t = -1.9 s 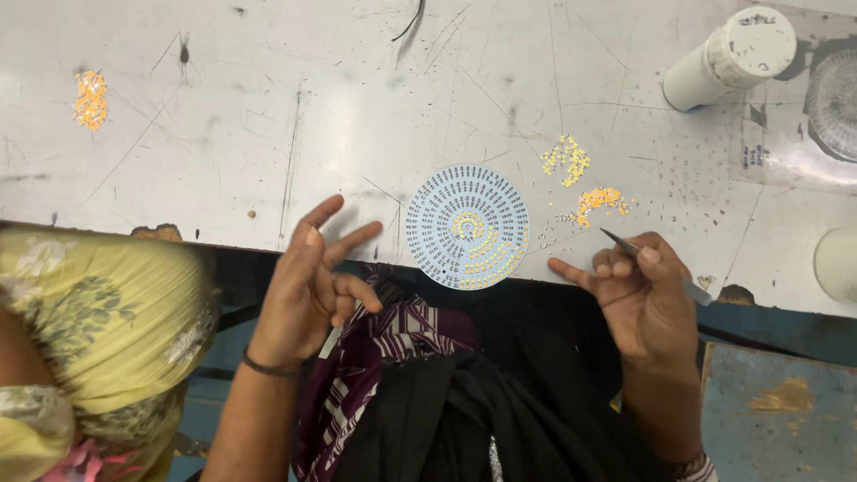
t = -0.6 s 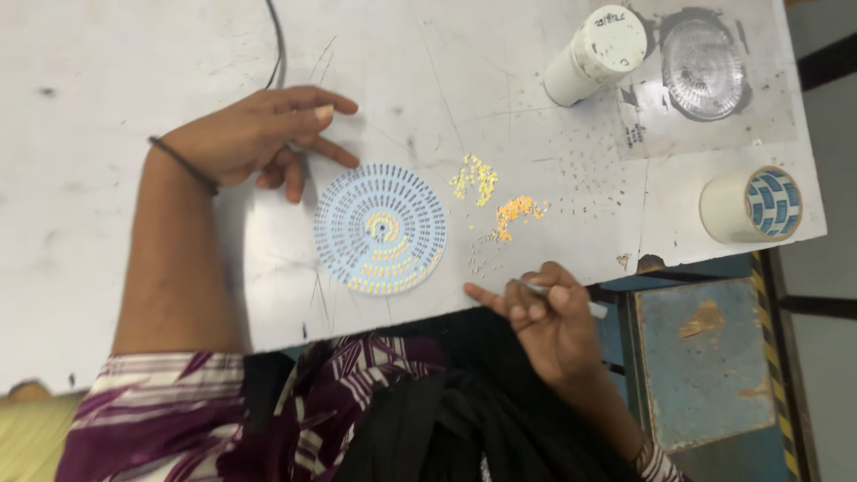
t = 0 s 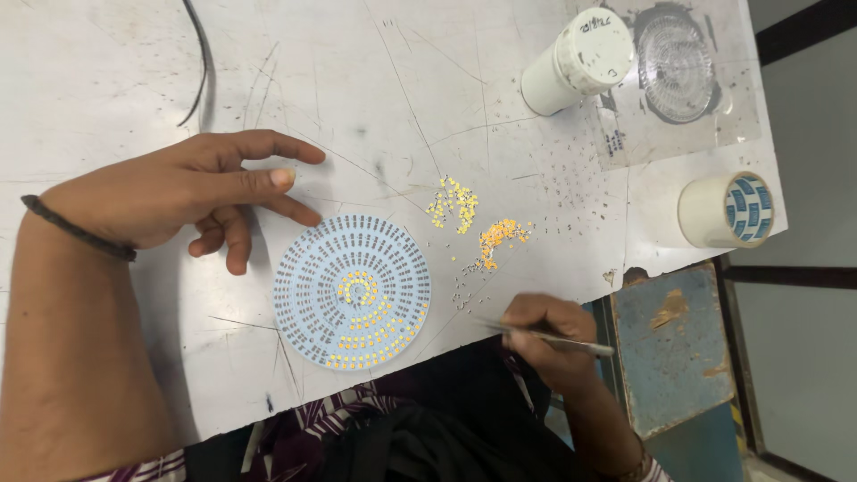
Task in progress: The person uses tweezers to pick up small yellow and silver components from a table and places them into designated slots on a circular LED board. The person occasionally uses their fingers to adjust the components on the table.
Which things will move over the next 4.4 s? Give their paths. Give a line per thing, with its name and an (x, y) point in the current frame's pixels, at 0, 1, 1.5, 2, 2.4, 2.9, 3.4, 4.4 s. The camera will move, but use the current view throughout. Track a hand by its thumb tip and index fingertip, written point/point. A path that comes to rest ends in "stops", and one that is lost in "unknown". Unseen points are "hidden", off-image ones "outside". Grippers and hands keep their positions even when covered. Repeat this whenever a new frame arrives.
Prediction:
metal tweezers: (546, 337) (501, 311) (468, 356) (463, 338) (455, 327) (512, 316) (532, 311) (523, 309)
round light-blue LED board: (354, 291) (354, 303) (346, 307) stops
left hand: (307, 171)/(319, 161) (299, 197)/(324, 175) (282, 204)/(313, 173) (288, 205)/(313, 174) (291, 206)/(316, 175) (294, 207)/(328, 174) (304, 207)/(320, 182) (295, 205)/(312, 180)
right hand: (513, 333)/(508, 324) (473, 295)/(478, 280) (436, 344)/(440, 330) (428, 328)/(430, 313) (419, 326)/(419, 309) (477, 304)/(482, 290) (501, 295)/(504, 285) (490, 295)/(495, 281)

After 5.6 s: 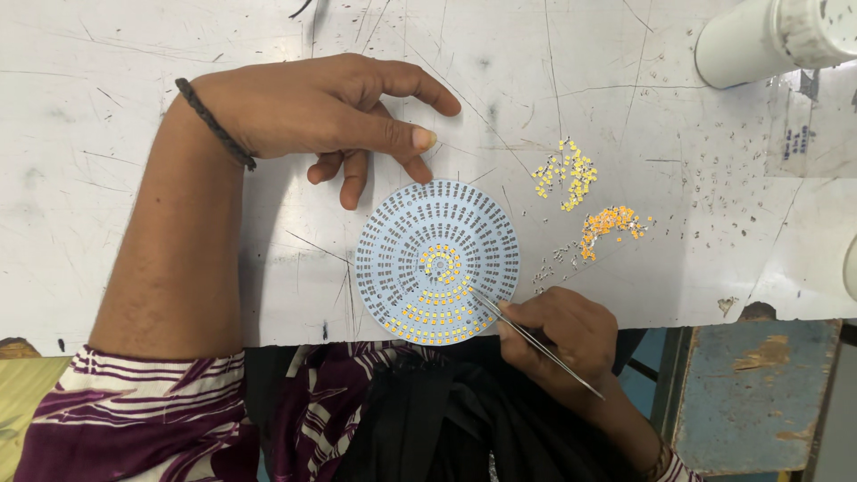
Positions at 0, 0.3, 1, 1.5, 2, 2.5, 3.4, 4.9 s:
metal tweezers: (538, 344) (536, 344) (614, 345) (648, 348) (653, 333) (649, 332) (522, 381) (633, 333)
left hand: (418, 146)/(450, 112) (417, 149)/(445, 113) (412, 141)/(444, 108) (402, 142)/(432, 115) (402, 141)/(415, 117) (402, 141)/(411, 116) (399, 150)/(438, 116) (400, 140)/(410, 114)
right hand: (500, 321)/(511, 306) (502, 324)/(511, 309) (580, 318)/(586, 303) (614, 313)/(629, 312) (618, 307)/(634, 298) (614, 309)/(628, 296) (493, 350)/(508, 348) (606, 300)/(619, 295)

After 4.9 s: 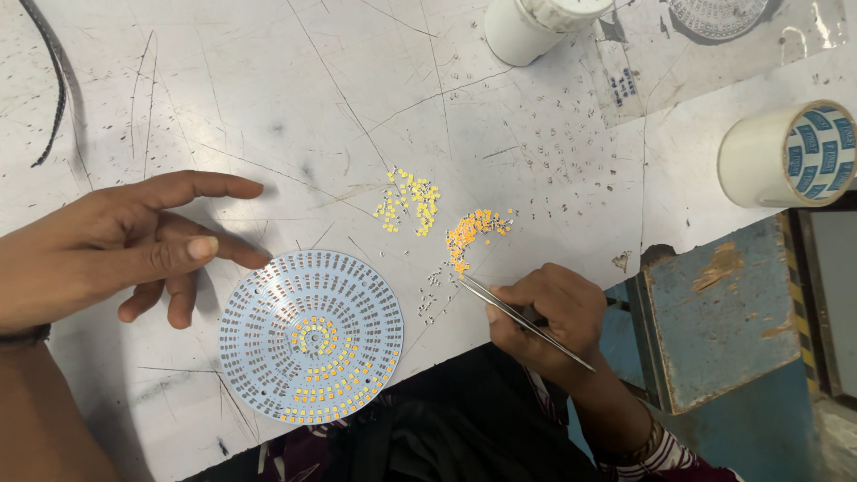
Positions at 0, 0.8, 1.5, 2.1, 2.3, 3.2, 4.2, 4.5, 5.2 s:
metal tweezers: (526, 323) (522, 319) (518, 319) (446, 396) (450, 397) (528, 329) (431, 385) (434, 384) (530, 302)
left hand: (230, 230)/(244, 193) (234, 231)/(246, 194) (228, 233)/(246, 192) (206, 256)/(250, 195) (208, 251)/(250, 193) (239, 231)/(268, 183) (201, 245)/(248, 194) (203, 245)/(253, 189) (227, 227)/(257, 180)
right hand: (494, 299)/(501, 291) (486, 297)/(498, 286) (485, 304)/(492, 284) (422, 372)/(427, 366) (423, 370)/(431, 364) (496, 301)/(509, 298) (403, 372)/(412, 357) (404, 364)/(412, 354) (499, 285)/(506, 274)

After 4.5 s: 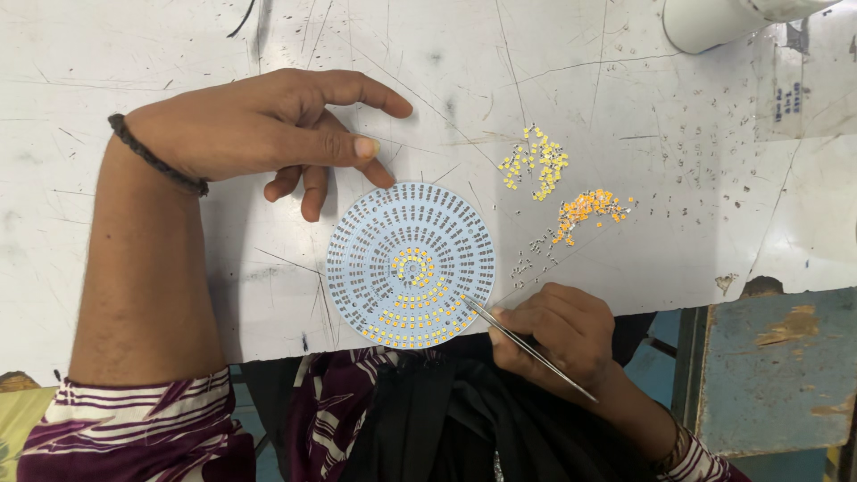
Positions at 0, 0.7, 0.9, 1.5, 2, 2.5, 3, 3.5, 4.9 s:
metal tweezers: (530, 349) (649, 302) (673, 287) (734, 237) (689, 205) stops
bunch of tiny silver components: (533, 258) (533, 258) (533, 258) (533, 258) (533, 258) (533, 258) (533, 258) (514, 244) (521, 255)
left hand: (360, 150)/(405, 111) (375, 141)/(402, 106) (373, 137)/(404, 103) (354, 126)/(388, 90) (313, 177)/(322, 160) (294, 204)/(304, 194) (296, 205)/(306, 197) (297, 211)/(308, 208) (302, 212)/(309, 220)
right hand: (491, 324)/(504, 316) (605, 277)/(616, 269) (624, 260)/(639, 256) (714, 198)/(729, 187) (574, 282)/(590, 232) (570, 252)/(570, 208) (584, 246)/(569, 214) (583, 247)/(557, 217) (574, 251)/(540, 228)

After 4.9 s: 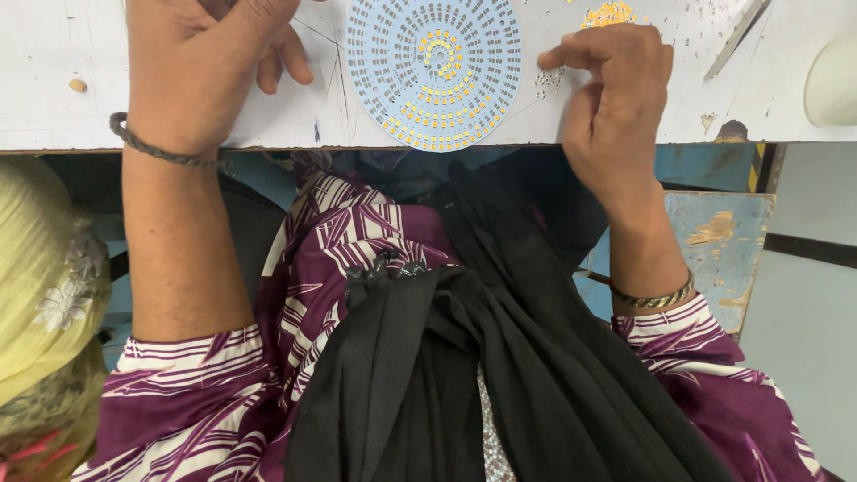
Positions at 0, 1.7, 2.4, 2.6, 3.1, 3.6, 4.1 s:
bunch of tiny silver components: (550, 82) hidden (608, 25) (612, 31) (617, 34) (591, 31) (605, 35)
left hand: outside/(294, 9) (239, 39)/(262, 68) outside outside outside outside outside
right hand: (599, 88)/(576, 48) (570, 100)/(554, 103) (661, 23)/(654, 4) (655, 29)/(661, 9) (690, 21)/(681, 1) (629, 63)/(588, 21) (634, 49)/(617, 30)

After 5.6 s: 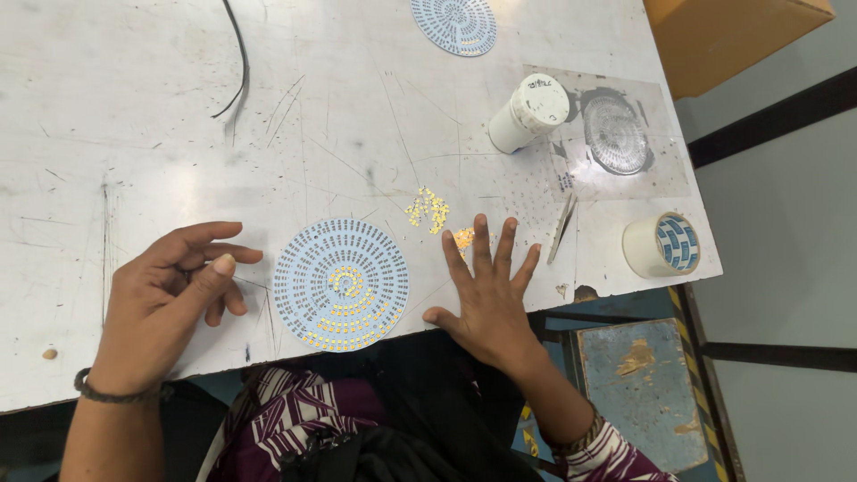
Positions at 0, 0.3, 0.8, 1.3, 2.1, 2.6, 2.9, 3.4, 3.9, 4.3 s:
pile of orange LED chips: (466, 238) (481, 232) (493, 230) stops
right hand: (421, 316)/(448, 233) (426, 286)/(472, 220) (434, 324)/(439, 249) (493, 234)/(486, 219) (442, 313)/(433, 259) (537, 227)/(535, 211) (538, 223)/(522, 212) (542, 223)/(525, 204) (536, 222)/(518, 209) (532, 220)/(514, 204)

